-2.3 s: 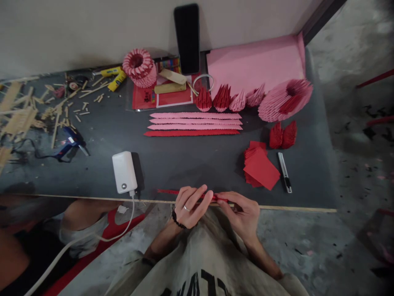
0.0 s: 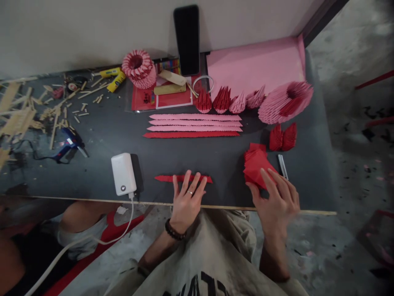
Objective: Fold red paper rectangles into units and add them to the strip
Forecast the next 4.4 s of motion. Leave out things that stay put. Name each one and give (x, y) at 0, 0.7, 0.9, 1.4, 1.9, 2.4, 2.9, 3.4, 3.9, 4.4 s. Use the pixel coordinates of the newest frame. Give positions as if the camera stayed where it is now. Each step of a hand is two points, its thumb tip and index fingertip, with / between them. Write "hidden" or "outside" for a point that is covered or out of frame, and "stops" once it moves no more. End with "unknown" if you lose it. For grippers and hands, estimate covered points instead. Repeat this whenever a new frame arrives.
red paper rectangle: (262, 169) (219, 199) (213, 195) (213, 197) (215, 193) (216, 190) (216, 190) (225, 192) (221, 196) (216, 196)
left hand: (199, 190)/(208, 178) (215, 202)/(218, 191) (208, 200)/(214, 198) (212, 200)/(211, 199) (210, 192)/(202, 180) (209, 188)/(211, 188) (206, 189)/(208, 189) (213, 194)/(214, 196) (209, 195)/(209, 194) (207, 200)/(215, 200)
right hand: (250, 183)/(258, 171) (229, 206)/(222, 202) (227, 202)/(224, 199) (226, 201)/(227, 201) (228, 192)/(238, 180) (228, 187)/(240, 175) (226, 187)/(239, 173) (217, 192)/(234, 173) (222, 196)/(222, 196) (216, 196)/(215, 201)

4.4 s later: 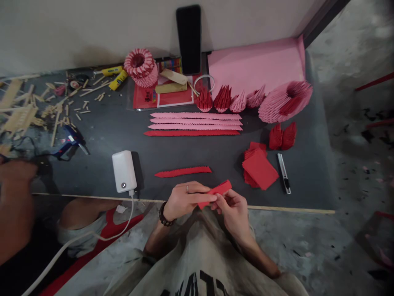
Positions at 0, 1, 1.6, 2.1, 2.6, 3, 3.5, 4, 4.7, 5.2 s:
red paper rectangle: (215, 193) (214, 189) (212, 188) (213, 189) (217, 190) (218, 188) (216, 186) (213, 193) (212, 208) (209, 189)
left hand: (207, 198)/(214, 197) (208, 187)/(203, 192) (207, 184)/(202, 183) (208, 187)/(207, 195) (215, 191)/(210, 199) (216, 192)/(213, 200) (216, 190)/(211, 197) (211, 193)/(212, 194) (207, 197)/(217, 189) (207, 188)/(204, 195)
right hand: (216, 193)/(214, 199) (212, 195)/(211, 197) (211, 192)/(211, 197) (213, 196)/(216, 191) (224, 195)/(219, 197) (220, 189)/(220, 189) (218, 188)/(224, 178) (213, 193)/(216, 186) (215, 202)/(213, 206) (212, 192)/(212, 192)

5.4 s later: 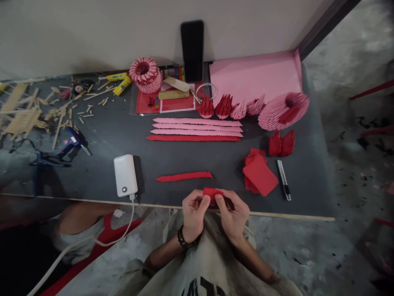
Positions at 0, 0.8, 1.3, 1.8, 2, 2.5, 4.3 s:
red paper rectangle: (212, 195) (208, 198) (208, 199) (209, 194) (210, 194) (209, 194) (214, 204)
left hand: (210, 196)/(211, 197) (209, 193)/(212, 196) (213, 193)/(213, 196) (217, 198)/(215, 195) (216, 197)/(215, 196) (209, 193)/(212, 200) (216, 201)/(217, 201)
right hand: (218, 195)/(215, 192) (218, 201)/(214, 200) (220, 205)/(212, 201) (218, 199)/(218, 200) (218, 197)/(217, 197) (218, 203)/(212, 203) (220, 210)/(216, 209)

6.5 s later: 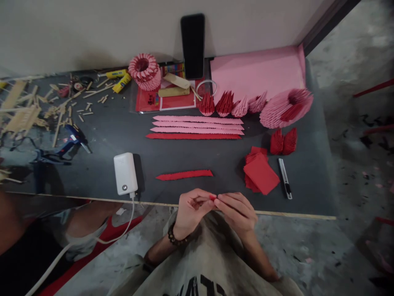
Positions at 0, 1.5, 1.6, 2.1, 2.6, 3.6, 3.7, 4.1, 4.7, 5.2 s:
short red strip of folded paper units: (185, 174) (187, 186) (188, 192) (187, 198) (191, 201) (187, 198) (187, 198) (185, 194) (186, 194) (187, 176)
red paper rectangle: (212, 198) (229, 193) (227, 193) (222, 202) (223, 209) (222, 208) (222, 208) (219, 199) (218, 196) hidden
left hand: (216, 202)/(214, 199) (209, 187)/(210, 181) (210, 194)/(212, 187) (214, 205)/(215, 201) (212, 209)/(217, 208) unknown
right hand: (219, 203)/(219, 205) (228, 194)/(226, 193) (226, 194)/(224, 190) (223, 204)/(221, 197) (223, 211)/(223, 207) (227, 210)/(221, 204) (226, 210)/(219, 203) (224, 202)/(220, 199) (220, 196)/(218, 198) (245, 188)/(248, 175)

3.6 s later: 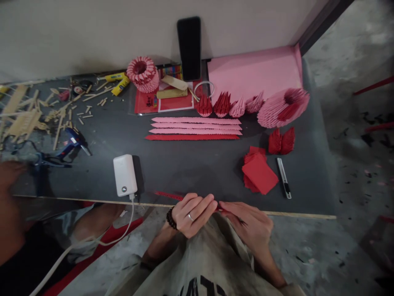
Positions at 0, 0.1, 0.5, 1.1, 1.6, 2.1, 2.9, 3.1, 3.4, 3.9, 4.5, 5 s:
short red strip of folded paper units: (185, 199) (185, 199) (183, 195) (184, 194) (186, 177) (186, 172) stops
red paper rectangle: (220, 208) (220, 208) (218, 199) (217, 197) hidden hidden hidden hidden hidden hidden hidden hidden
red paper rectangle: (261, 173) (261, 173) (261, 173) (261, 173) (261, 173) (262, 173) (216, 196) (214, 193) stops
right hand: (225, 210)/(219, 204) (225, 210)/(217, 203) (222, 202)/(219, 199) (218, 196)/(217, 199) (244, 188)/(246, 175) (257, 185)/(258, 180) (226, 204)/(223, 201) (224, 197)/(224, 194) (222, 195)/(224, 195) (224, 190)/(231, 186) (224, 190)/(230, 182) (224, 189)/(230, 180)

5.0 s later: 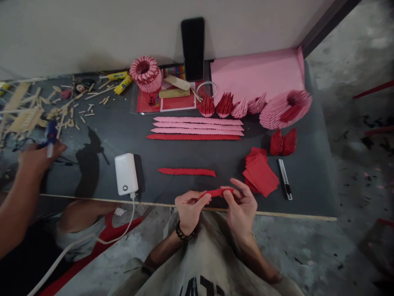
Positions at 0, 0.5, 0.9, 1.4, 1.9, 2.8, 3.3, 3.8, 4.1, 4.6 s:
left hand: (207, 192)/(207, 199) (212, 193)/(211, 198) (214, 194)/(210, 200) (210, 200)/(204, 207) (208, 207)/(206, 191) (210, 194)/(209, 195) (210, 191)/(204, 198) (210, 192)/(207, 182) (213, 193)/(208, 183) (211, 191)/(210, 200)
right hand: (226, 189)/(232, 181) (229, 188)/(236, 181) (221, 195)/(235, 176) (236, 191)/(246, 179) (217, 200)/(217, 204) (211, 201)/(209, 202) (210, 201)/(210, 206) (211, 201)/(211, 206) (216, 197)/(214, 203) (227, 201)/(222, 196)

